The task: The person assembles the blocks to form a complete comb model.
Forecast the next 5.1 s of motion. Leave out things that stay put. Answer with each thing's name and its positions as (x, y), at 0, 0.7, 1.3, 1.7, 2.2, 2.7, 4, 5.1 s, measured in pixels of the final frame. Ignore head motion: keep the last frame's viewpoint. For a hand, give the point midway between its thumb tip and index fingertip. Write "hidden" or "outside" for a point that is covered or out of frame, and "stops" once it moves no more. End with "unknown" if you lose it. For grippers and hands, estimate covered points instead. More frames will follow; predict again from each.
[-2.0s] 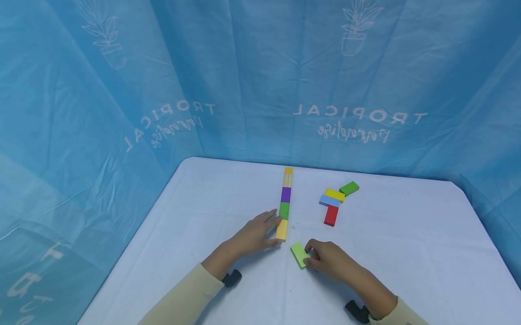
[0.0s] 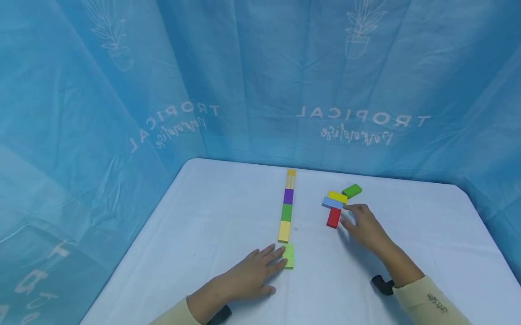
right hand: (335, 213) (338, 200) (342, 198) (343, 200) (342, 201) (342, 200) (347, 194) (345, 187)

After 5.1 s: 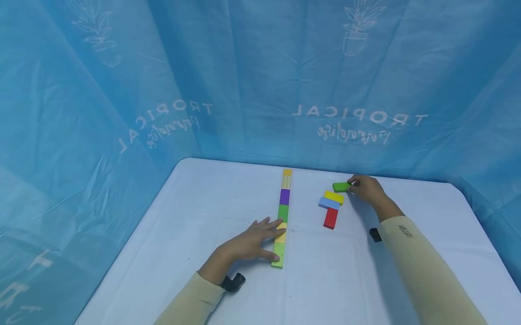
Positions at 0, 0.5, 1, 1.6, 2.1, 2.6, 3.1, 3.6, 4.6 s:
green block: (342, 187) (335, 184) (327, 183) (316, 179) (308, 178) (304, 176) (303, 175) stops
right hand: (342, 186) (335, 185) (327, 183) (316, 179) (308, 177) (306, 176) stops

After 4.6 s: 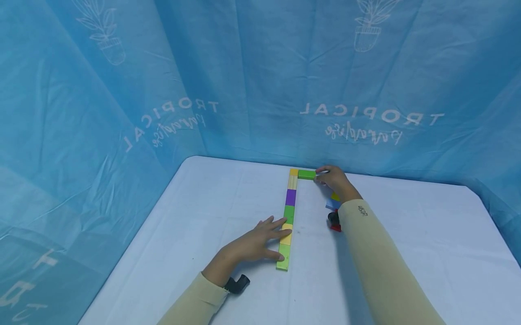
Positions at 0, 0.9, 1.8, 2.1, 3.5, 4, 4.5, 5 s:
right hand: (310, 176) (324, 181) (336, 194) (339, 197) (341, 199) (337, 198) (332, 197) (328, 196)

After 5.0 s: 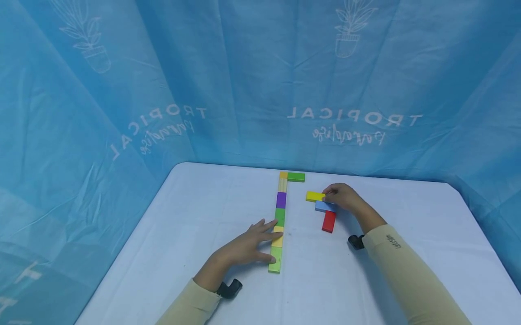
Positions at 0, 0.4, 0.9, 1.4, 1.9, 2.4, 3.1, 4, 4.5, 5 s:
bright yellow block: (316, 197) (310, 196) (306, 195) (301, 193) (298, 193) stops
right hand: (317, 197) (312, 196) (308, 196) (303, 194) (299, 193) (298, 192) (297, 191) (299, 192) (309, 194) (318, 200)

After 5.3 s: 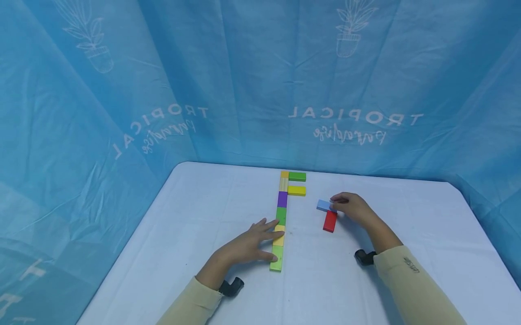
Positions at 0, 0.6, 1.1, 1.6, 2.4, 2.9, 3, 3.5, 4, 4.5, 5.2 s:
light blue block: (327, 206) (324, 210) (319, 213) (315, 210) (307, 209) (302, 208) (301, 208) (298, 207) stops
right hand: (324, 203) (324, 210) (319, 213) (316, 209) (309, 209) (304, 208) (304, 208) (301, 207) stops

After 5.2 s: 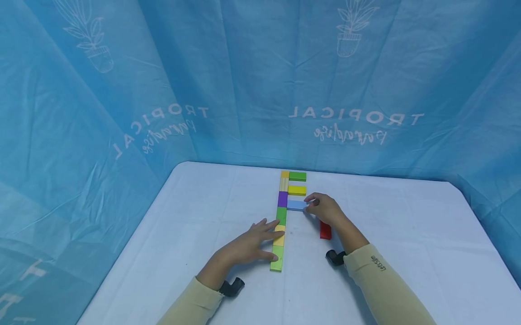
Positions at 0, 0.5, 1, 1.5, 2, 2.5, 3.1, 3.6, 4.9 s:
red block: (326, 229) (326, 229) (326, 229) (326, 234) (325, 245) (325, 251) (324, 251) (321, 246) (306, 232)
right hand: (299, 206) (303, 207) (309, 212) (316, 221) (322, 237) (326, 248) (327, 250) (324, 246) (310, 231)

